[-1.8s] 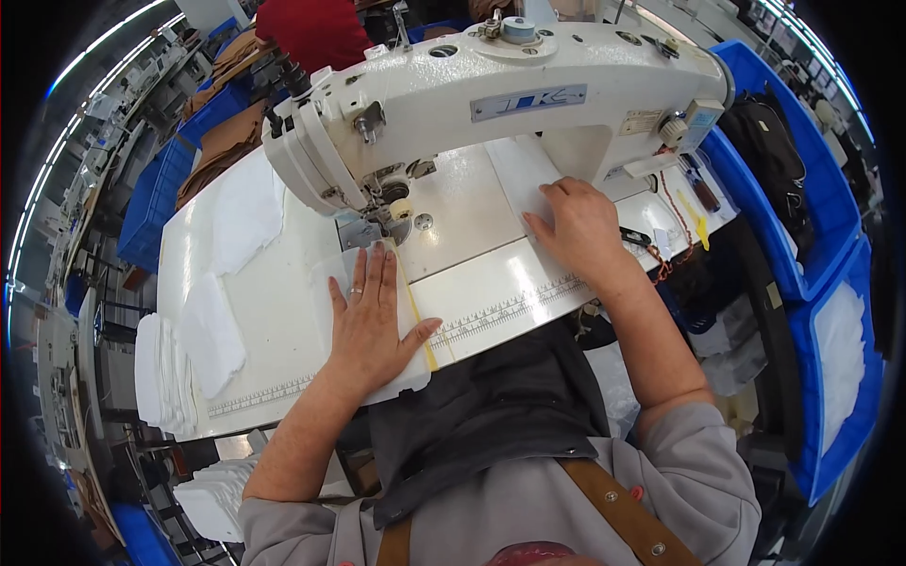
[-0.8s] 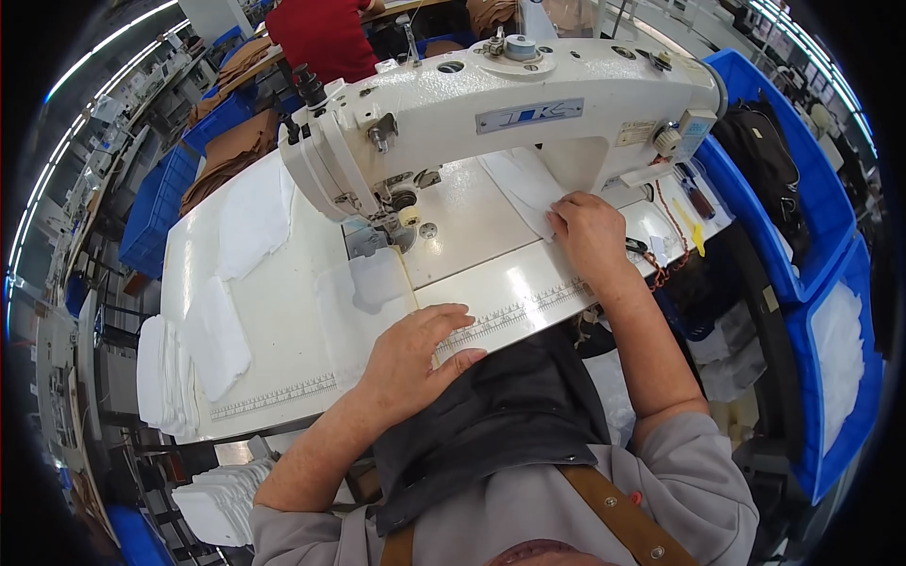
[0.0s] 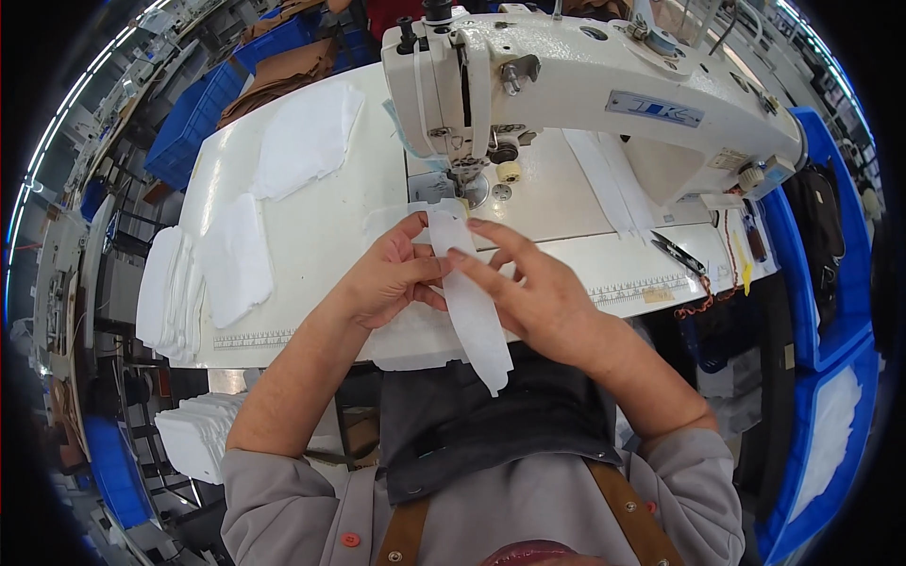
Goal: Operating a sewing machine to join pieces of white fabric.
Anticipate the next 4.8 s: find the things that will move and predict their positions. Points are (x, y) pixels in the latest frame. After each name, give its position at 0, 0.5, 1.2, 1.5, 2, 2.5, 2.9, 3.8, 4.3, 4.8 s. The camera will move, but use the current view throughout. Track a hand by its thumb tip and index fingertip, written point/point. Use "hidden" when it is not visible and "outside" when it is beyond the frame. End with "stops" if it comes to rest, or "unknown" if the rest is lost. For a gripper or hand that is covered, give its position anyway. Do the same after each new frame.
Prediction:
white fabric panel: (413, 314) (413, 314) (413, 273) (416, 273) (418, 274) (427, 267) (420, 266) (426, 265) (422, 268) (422, 242)
narrow white fabric strip: (471, 294) (454, 277) (453, 275) (455, 275) (456, 276) (468, 269) (465, 268) (469, 258) (462, 261) (455, 242)
left hand: (448, 253)/(447, 219) (443, 217)/(430, 217) (443, 212)/(434, 209) (443, 211)/(434, 209) (444, 216)/(438, 207) (452, 228)/(457, 207) (451, 223)/(456, 200) (455, 230)/(463, 202) (450, 234)/(462, 205) (463, 331)/(468, 293)
right hand: (495, 300)/(465, 255) (482, 302)/(453, 265) (482, 303)/(456, 264) (483, 301)/(459, 262) (483, 302)/(465, 263) (493, 281)/(473, 251) (488, 277)/(467, 245) (527, 142)/(516, 153) (510, 185)/(510, 191) (503, 310)/(490, 288)

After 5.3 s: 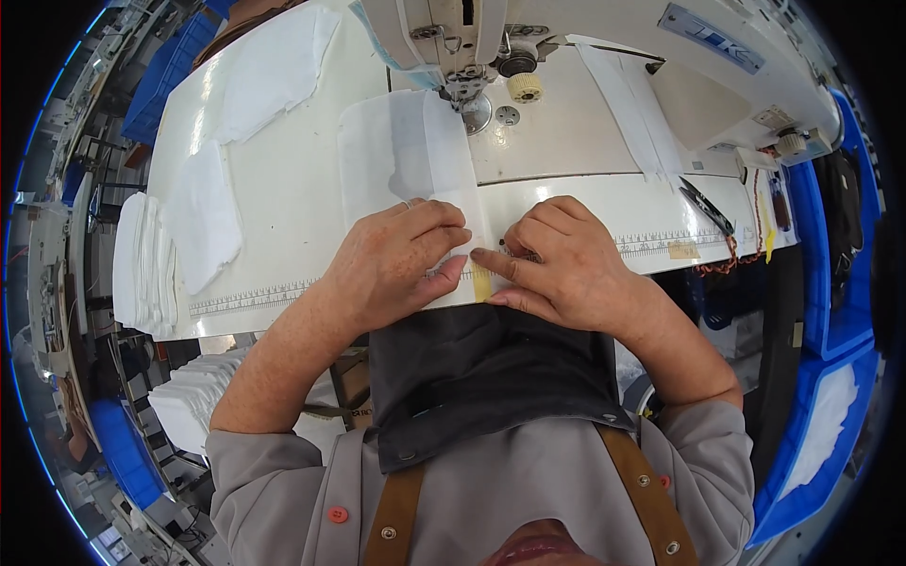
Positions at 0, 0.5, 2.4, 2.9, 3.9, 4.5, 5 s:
white fabric panel: (411, 184) (411, 179) (411, 91) (378, 51) (277, 66) stops
narrow white fabric strip: (452, 181) (454, 176) (437, 88) (407, 27) (306, 53) stops
left hand: (454, 262)/(463, 239) (454, 255)/(463, 243) (394, 60)/(382, 50) (383, 42)/(376, 34) (382, 106)/(348, 58) (238, 231)/(229, 225) (232, 227)/(231, 225)
right hand: (500, 303)/(488, 260) (502, 304)/(491, 261) (488, 155)/(479, 131) (489, 151)/(478, 127) (489, 155)/(477, 130) (488, 153)/(479, 142) (293, 265)/(257, 235)

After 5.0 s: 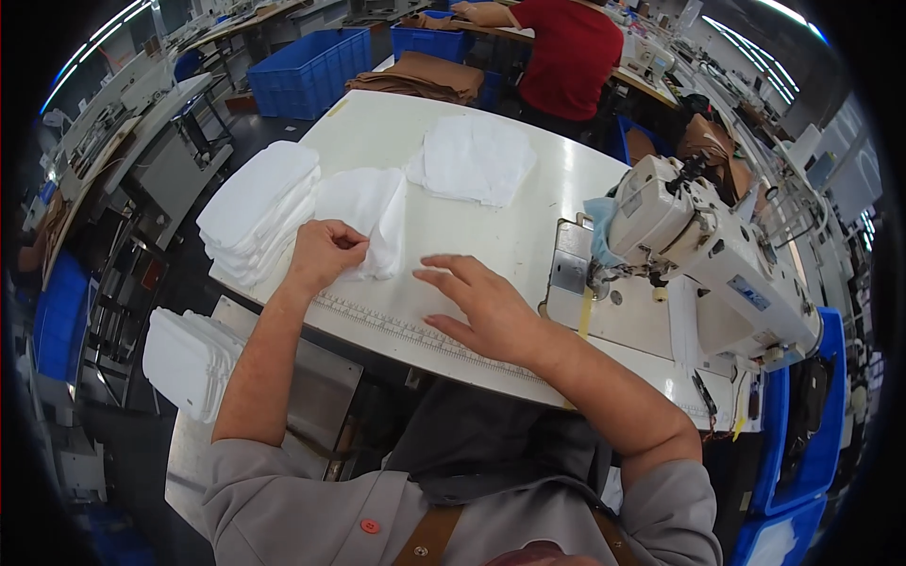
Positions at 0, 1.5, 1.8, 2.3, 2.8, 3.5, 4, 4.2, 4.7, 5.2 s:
white fabric panel: (362, 219) (554, 328) (579, 339) (591, 345) (591, 345) (575, 328) stops
narrow white fabric strip: (684, 325) (689, 320) (677, 304) (610, 337) (565, 371) (565, 347) stops
left hand: (364, 247)/(361, 245) (553, 372)/(569, 301) (574, 371)/(580, 302) (605, 322)/(596, 298) (582, 302)/(577, 299) (572, 288)/(567, 283) stops
right hand: (434, 317)/(424, 277) (666, 369)/(674, 363) (663, 340)/(670, 340) (610, 408)/(615, 393) (586, 372)/(582, 345) (586, 361)/(580, 323) (583, 360)/(580, 324) (580, 364)/(579, 327) stops

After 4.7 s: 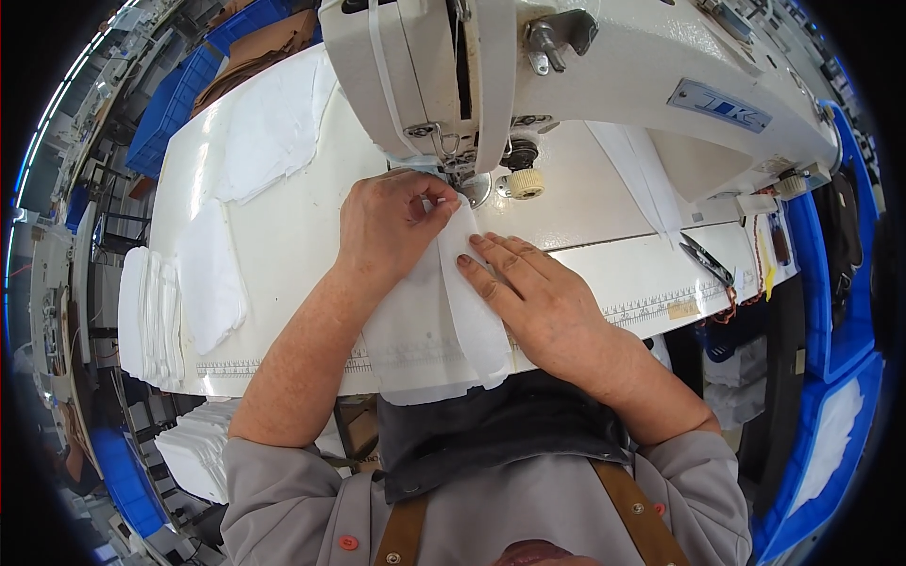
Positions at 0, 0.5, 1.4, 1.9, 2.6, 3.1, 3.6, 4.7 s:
white fabric panel: (418, 304) (418, 302) (407, 293) (408, 286) (412, 267) (414, 266) (412, 261) (410, 251)
narrow white fabric strip: (473, 294) (471, 293) (463, 281) (448, 278) (452, 238) stops
left hand: (448, 206)/(443, 197) (450, 206)/(444, 197) (437, 229)/(451, 197) (430, 247)/(439, 203) (465, 338)/(462, 302) (450, 340)/(470, 310) (447, 332)/(458, 324) (454, 324)/(454, 313)
right hand: (504, 304)/(472, 257) (501, 304)/(475, 261) (490, 283)/(461, 237) (473, 283)/(453, 232) (501, 336)/(502, 279) (497, 374)/(484, 329) (501, 372)/(491, 335) (502, 360)/(491, 312)

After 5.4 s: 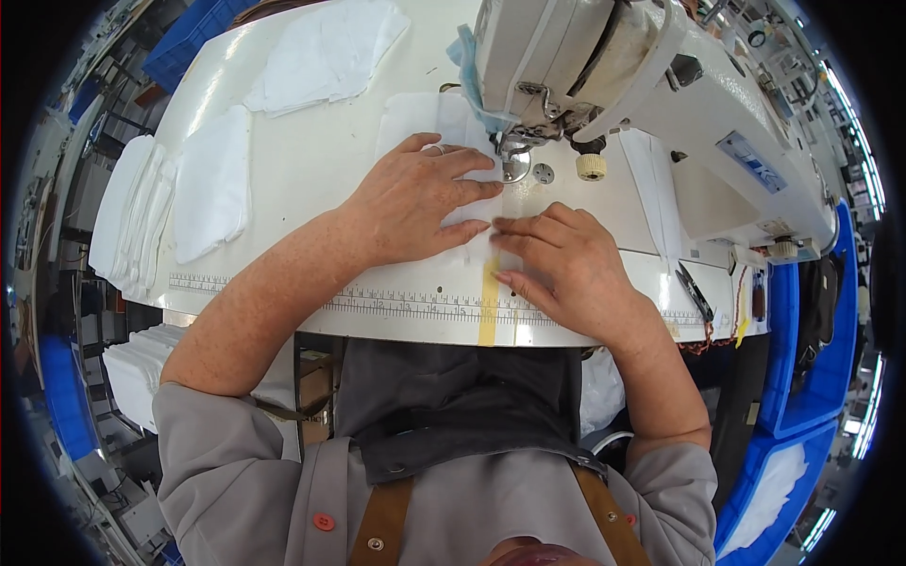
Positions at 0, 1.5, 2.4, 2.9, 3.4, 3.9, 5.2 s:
white fabric panel: (432, 167) (402, 208) (332, 63) (325, 53) stops
narrow white fabric strip: (481, 177) (444, 206) (379, 60) (364, 50) stops
white fabric panel: (212, 184) (212, 184) (212, 184) (234, 184) (232, 164) (199, 164) (410, 247)
left hand: (470, 223)/(489, 189) (412, 183)/(409, 145) (378, 33)/(359, 9) (245, 132)/(235, 130) (233, 202)/(231, 198) (159, 169)/(163, 157) (470, 280)/(479, 180)
right hand: (503, 280)/(506, 246) (491, 235)/(488, 190) (499, 232)/(490, 195) (516, 218)/(499, 185) (490, 232)/(468, 199) (256, 284)/(238, 223) (655, 231)/(663, 233)

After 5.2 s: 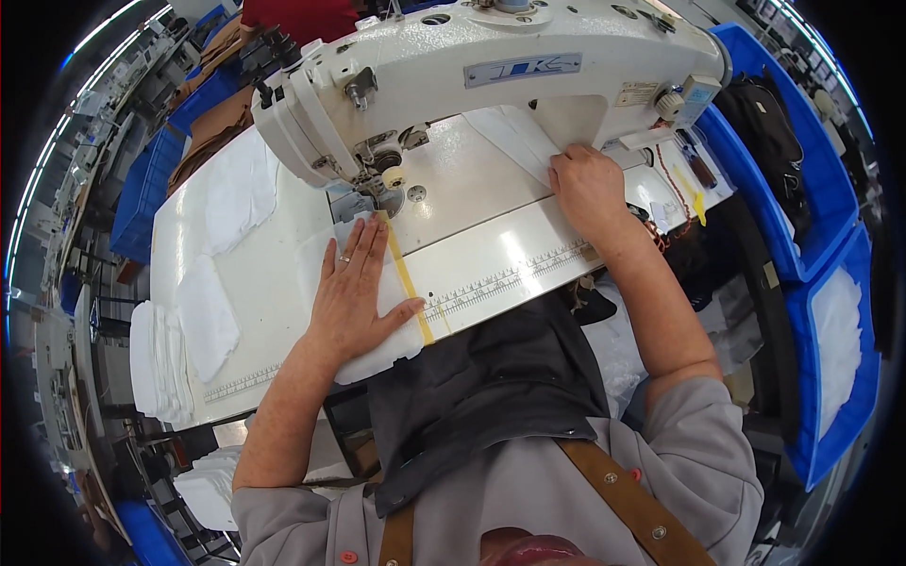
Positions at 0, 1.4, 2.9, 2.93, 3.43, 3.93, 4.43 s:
white fabric panel: (360, 300) (343, 303) (352, 301) (351, 301) (351, 298) (341, 268) (349, 267)
narrow white fabric strip: (518, 144) (381, 286) (391, 278) (390, 278) (389, 274) (376, 254) (379, 255)
left hand: (413, 302)/(378, 226) (373, 230)/(366, 228) (379, 248)/(382, 218) (380, 247)/(382, 216) (378, 241)/(381, 211) (401, 321)/(395, 282) (393, 314)/(400, 304)
right hand: (553, 177)/(563, 173) (416, 290)/(387, 267) (415, 269)/(399, 250) (414, 268)/(399, 249) (413, 263)/(398, 244) (417, 282)/(398, 241) (443, 356)/(423, 313)

